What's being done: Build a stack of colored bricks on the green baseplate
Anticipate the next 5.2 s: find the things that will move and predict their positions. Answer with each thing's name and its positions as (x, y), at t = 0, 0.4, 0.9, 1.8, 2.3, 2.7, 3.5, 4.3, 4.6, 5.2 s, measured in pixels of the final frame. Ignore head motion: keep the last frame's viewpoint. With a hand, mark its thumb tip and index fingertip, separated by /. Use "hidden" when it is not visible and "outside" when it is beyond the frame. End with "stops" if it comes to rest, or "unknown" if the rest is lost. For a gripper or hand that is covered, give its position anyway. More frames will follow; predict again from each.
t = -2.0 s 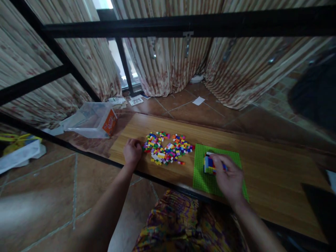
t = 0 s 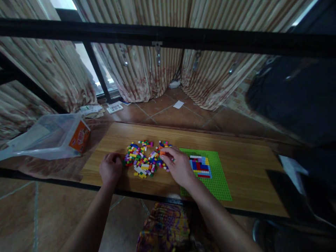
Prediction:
orange brick: (162, 153) (213, 156) (207, 158) stops
small red brick: (170, 170) (170, 170) (170, 170) (170, 170) (170, 170) hidden hidden (170, 188) (166, 180) (157, 160)
left hand: (118, 158)/(120, 156) (117, 158)/(119, 155) (117, 157)/(118, 156) (117, 157)/(119, 155) (118, 157)/(120, 156) (118, 158)/(121, 156) (115, 157)/(117, 155) (170, 195)/(172, 194) (166, 186)/(168, 187) (158, 163)/(155, 161)
right hand: (163, 155)/(159, 153) (211, 159)/(210, 157) (204, 160)/(203, 158) (209, 159)/(207, 153) (186, 174)/(182, 172) (172, 168)/(169, 167) (168, 161)/(166, 161) (173, 193)/(168, 192) (170, 187)/(166, 185) (156, 160)/(155, 160)

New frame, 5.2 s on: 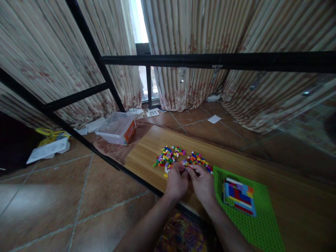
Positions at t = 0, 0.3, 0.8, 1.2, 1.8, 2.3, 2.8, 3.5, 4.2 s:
left hand: (189, 172)/(186, 168) (184, 165)/(183, 164) (186, 171)/(187, 169) (185, 173)/(186, 172) (166, 153)/(173, 149) (177, 154)/(177, 152) (192, 169)/(191, 166) (194, 170)/(191, 169) (184, 159)/(188, 161)
right hand: (188, 167)/(186, 168) (190, 164)/(186, 163) (188, 169)/(184, 169) (193, 173)/(189, 172) (197, 170)/(194, 169) (197, 169)/(194, 168) (194, 170)/(192, 165) (199, 168)/(195, 171) (196, 164)/(194, 164)

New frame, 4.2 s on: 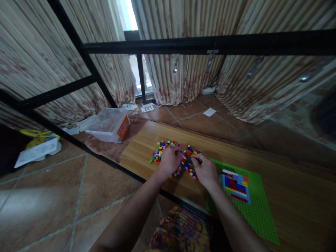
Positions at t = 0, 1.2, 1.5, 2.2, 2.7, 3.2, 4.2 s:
left hand: (180, 153)/(185, 155) (160, 145)/(160, 143) (160, 145)/(161, 143) (187, 169)/(184, 165) (175, 158)/(179, 157) (174, 154)/(178, 155) (183, 154)/(184, 154)
right hand: (193, 158)/(191, 158) (198, 168)/(194, 166) (198, 168)/(194, 167) (186, 165)/(184, 168) (195, 161)/(194, 163) (180, 149)/(179, 146) (184, 155)/(182, 152)

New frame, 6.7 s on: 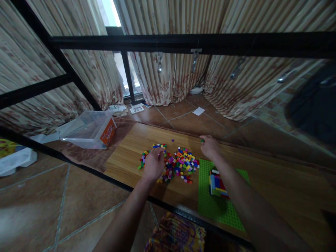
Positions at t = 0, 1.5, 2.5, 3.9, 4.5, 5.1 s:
long white brick: hidden (163, 173) (228, 209) (234, 181) (233, 179) (233, 182)
long yellow brick: hidden hidden (201, 209) (198, 193) (197, 192) (200, 194)
left hand: (162, 153)/(166, 151) (163, 181)/(156, 159) (206, 208)/(203, 213) (200, 197)/(199, 196) (201, 197)/(199, 195) (202, 199)/(202, 195)
right hand: (202, 143)/(197, 139) (168, 173)/(165, 172) (230, 212)/(219, 201) (233, 178)/(230, 181) (230, 175)/(227, 172) (235, 177)/(229, 172)

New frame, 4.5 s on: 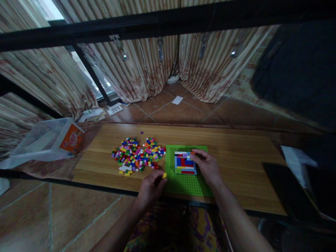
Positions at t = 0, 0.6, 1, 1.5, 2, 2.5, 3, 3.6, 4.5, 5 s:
long yellow brick: (164, 176) (166, 177) (169, 178) (170, 182) (174, 186) (157, 176) (154, 172) stops
small green brick: hidden hidden hidden hidden hidden hidden hidden hidden (162, 170) (155, 167)
left hand: (167, 179)/(167, 178) (167, 181)/(169, 177) (169, 181)/(170, 179) (168, 184)/(170, 181) (152, 159)/(155, 156) (146, 158)/(150, 154) (148, 148)/(152, 148) (145, 154)/(145, 152) (164, 173)/(166, 169) (152, 166)/(156, 166)
right hand: (190, 154)/(192, 151) (193, 154)/(193, 151) (184, 179)/(182, 174) (172, 185)/(171, 183) (178, 188)/(178, 187) (162, 178)/(158, 177) (159, 175)/(156, 178) (162, 175)/(157, 175) (164, 171)/(163, 169) (155, 169)/(155, 166)

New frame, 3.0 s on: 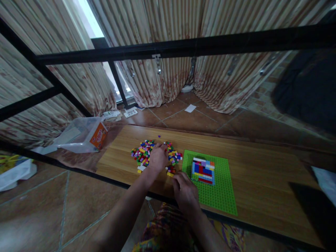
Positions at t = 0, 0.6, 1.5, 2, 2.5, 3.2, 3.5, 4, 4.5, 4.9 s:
small green brick: hidden hidden (182, 173) (174, 170) (182, 170) (172, 165) (192, 178) hidden hidden hidden
red brick: hidden hidden hidden hidden hidden (145, 170) (165, 173) (191, 163) (196, 161) (199, 162)
left hand: (165, 151)/(167, 152) (164, 156)/(163, 154) (185, 176)/(186, 173) (172, 168)/(174, 169) (157, 155)/(160, 153) (147, 172)/(148, 168) (166, 177)/(168, 171) (191, 166)/(194, 166) (194, 164)/(198, 161) (197, 164)/(199, 160)
right hand: (175, 178)/(171, 181) (179, 179)/(174, 178) (184, 175)/(181, 172) (174, 171)/(173, 168) (182, 175)/(181, 171) (176, 171)/(172, 165) (197, 185)/(192, 179) (239, 189)/(236, 184) (235, 190)/(230, 184) (235, 190)/(230, 184)

